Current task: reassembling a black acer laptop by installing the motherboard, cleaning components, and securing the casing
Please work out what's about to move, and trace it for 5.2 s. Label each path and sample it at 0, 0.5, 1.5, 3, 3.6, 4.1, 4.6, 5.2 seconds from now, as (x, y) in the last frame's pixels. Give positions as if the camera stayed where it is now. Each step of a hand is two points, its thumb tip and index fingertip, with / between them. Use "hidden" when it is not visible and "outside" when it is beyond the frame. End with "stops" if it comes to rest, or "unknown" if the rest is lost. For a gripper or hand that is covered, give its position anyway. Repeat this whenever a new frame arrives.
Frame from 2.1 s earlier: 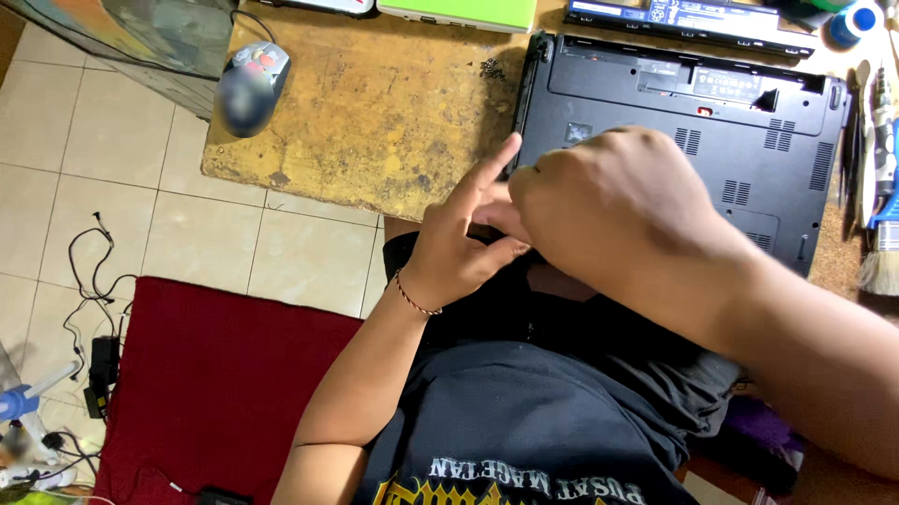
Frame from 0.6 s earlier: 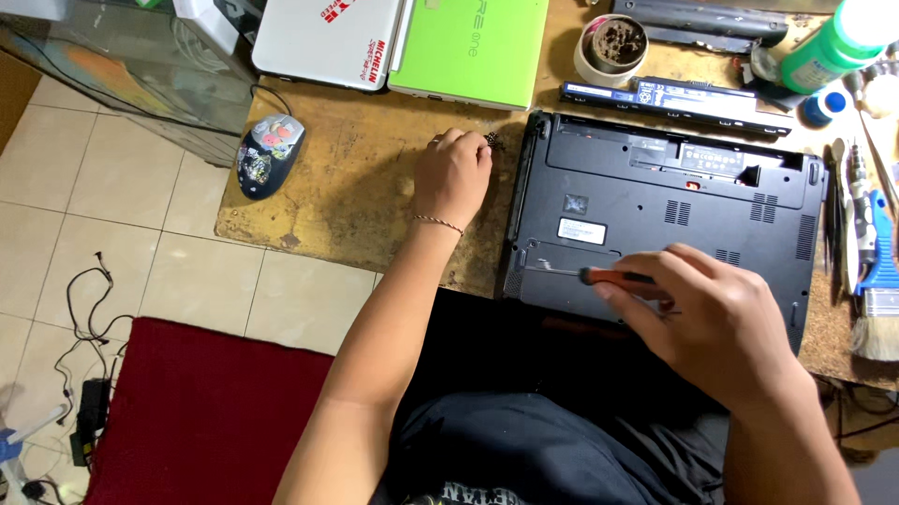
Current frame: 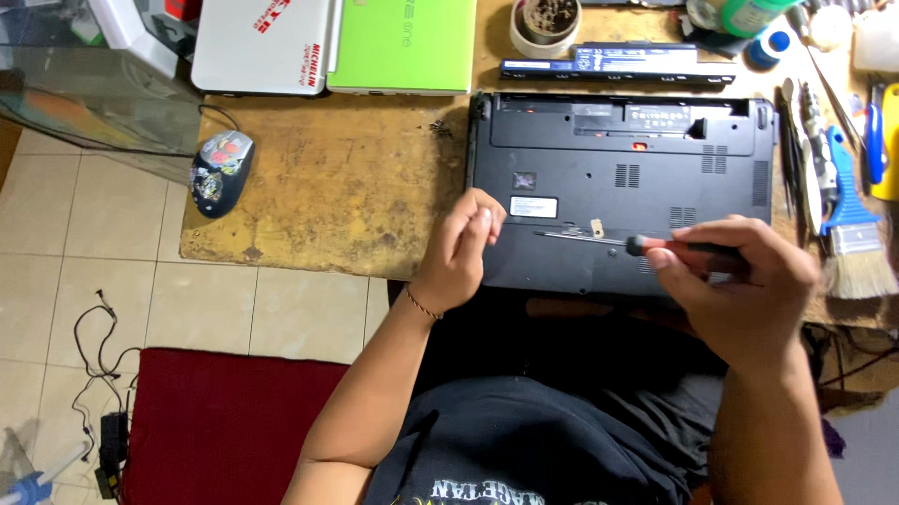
orange and black screwdriver: (643, 245) (643, 260) (664, 296) (633, 296) (627, 288) hidden hidden hidden
small black screw: hidden (536, 243) (586, 287) hidden hidden hidden hidden hidden
left hand: (485, 210)/(493, 231) (522, 234)/(533, 252) (562, 277)/(568, 259) (633, 309)/(641, 213) (645, 316)/(655, 210) (644, 318)/(657, 231) (628, 310)/(653, 285) (627, 308)/(645, 286)
right hand: (653, 244)/(679, 243) (655, 261)/(683, 257) (660, 301)/(686, 294) (611, 313)/(658, 281) (642, 299)/(646, 273) (644, 292)/(680, 291) (621, 299)/(699, 305) (623, 304)/(675, 282)

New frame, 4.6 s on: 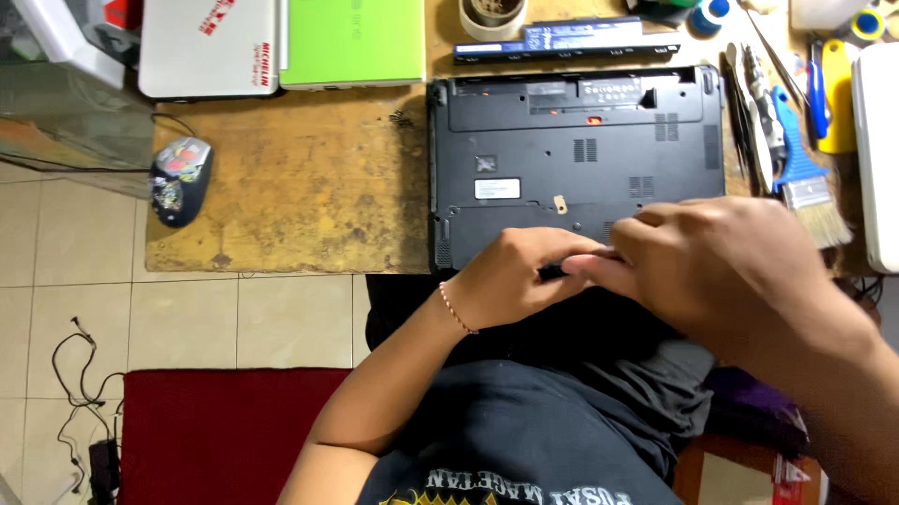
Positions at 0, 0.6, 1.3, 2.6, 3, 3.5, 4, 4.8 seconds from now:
orange and black screwdriver: hidden hidden hidden (601, 252) (602, 195) (600, 199) (609, 198) (644, 221)
left hand: (589, 279)/(610, 252) (589, 277)/(604, 254) (584, 282)/(593, 258) (481, 192)/(481, 167) (379, 125)/(389, 117) (384, 121)/(378, 126) (384, 115)/(383, 114) (541, 208)/(539, 200)
right hand: (580, 267)/(653, 266) (582, 272)/(629, 246) (573, 277)/(639, 265) (603, 269)/(625, 255) (612, 204)/(629, 195) (609, 206)/(625, 198) (623, 207)/(644, 195) (665, 223)/(691, 222)

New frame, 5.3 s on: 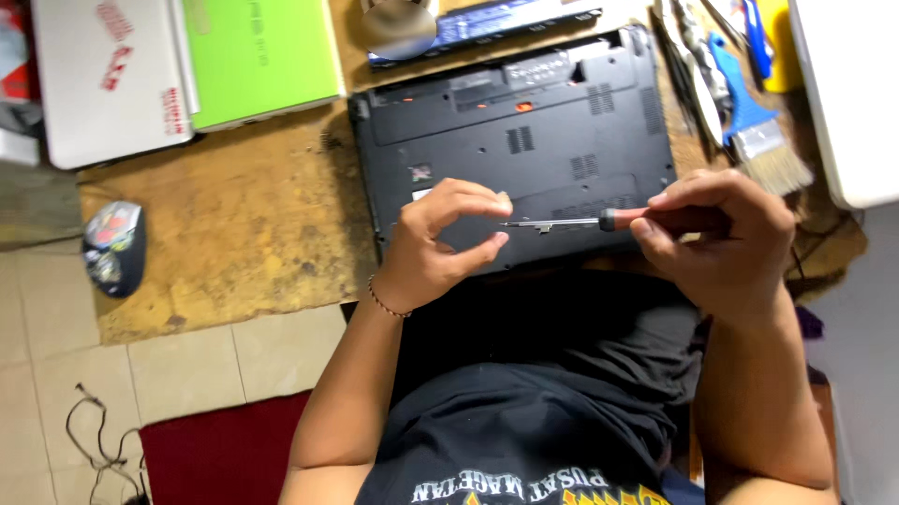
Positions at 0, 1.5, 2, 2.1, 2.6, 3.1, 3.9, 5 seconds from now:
orange and black screwdriver: (615, 220) (732, 234) (770, 220) (768, 219) (759, 218) (750, 216) hidden hidden
left hand: (506, 234)/(505, 217) (654, 266)/(691, 196) (751, 242)/(812, 137) (747, 237)/(821, 151) (766, 248)/(821, 147) (756, 242)/(812, 126) (744, 230)/(808, 111) (718, 250)/(758, 189)
right hand: (632, 219)/(663, 215) (726, 240)/(782, 247) (772, 236)/(819, 227) (759, 220)/(824, 230) (749, 211)/(831, 221) (753, 228)/(812, 201) (754, 227)/(788, 188) (710, 233)/(789, 222)

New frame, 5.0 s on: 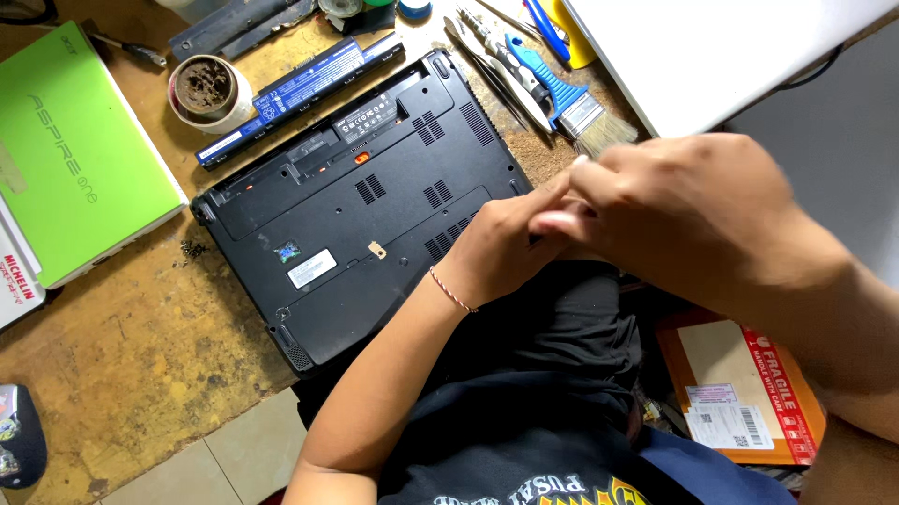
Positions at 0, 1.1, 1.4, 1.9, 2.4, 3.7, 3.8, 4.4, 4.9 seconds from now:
orange and black screwdriver: hidden (510, 196) (411, 236) (362, 217) (364, 225) (329, 268) (292, 294) (222, 348) (195, 364)
small black screw: hidden hidden hidden hidden (253, 265) (255, 313) (229, 339) hidden hidden
left hand: (574, 234)/(580, 174) (191, 266)/(188, 254) (196, 260)/(201, 258) (151, 268)/(152, 260) (246, 278)/(243, 269) (206, 325)/(200, 306) (212, 341)/(221, 325) (238, 366)/(251, 346) (228, 364)/(139, 327)
right hand: (545, 234)/(605, 203) (532, 207)/(538, 181) (423, 238)/(430, 220) (374, 221)/(388, 203) (372, 226)/(386, 209) (344, 268)/(345, 246) (303, 289)/(301, 278) (225, 343)/(227, 335) (217, 392)/(187, 338)

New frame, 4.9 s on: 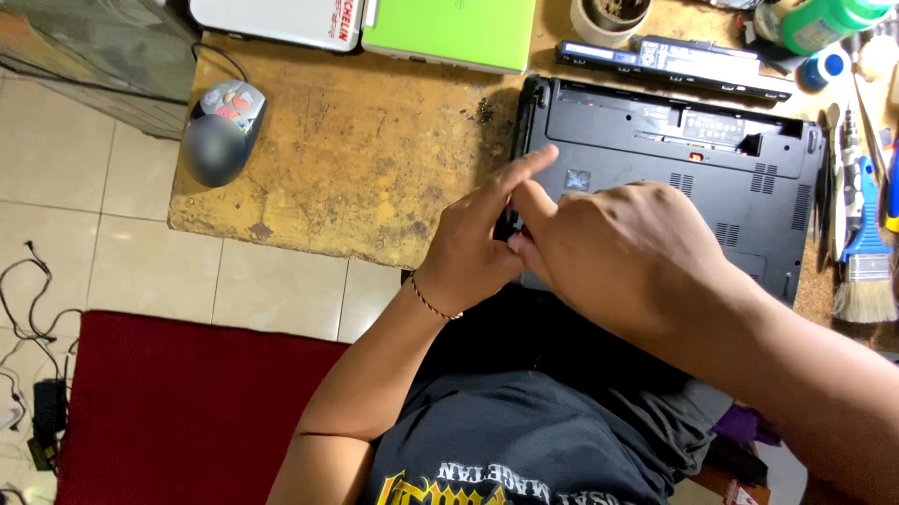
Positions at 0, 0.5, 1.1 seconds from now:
left hand: (550, 237)/(540, 155) (559, 237)/(544, 146) (574, 242)/(568, 120)
right hand: (526, 252)/(540, 191) (578, 241)/(571, 207) (550, 220)/(611, 221)

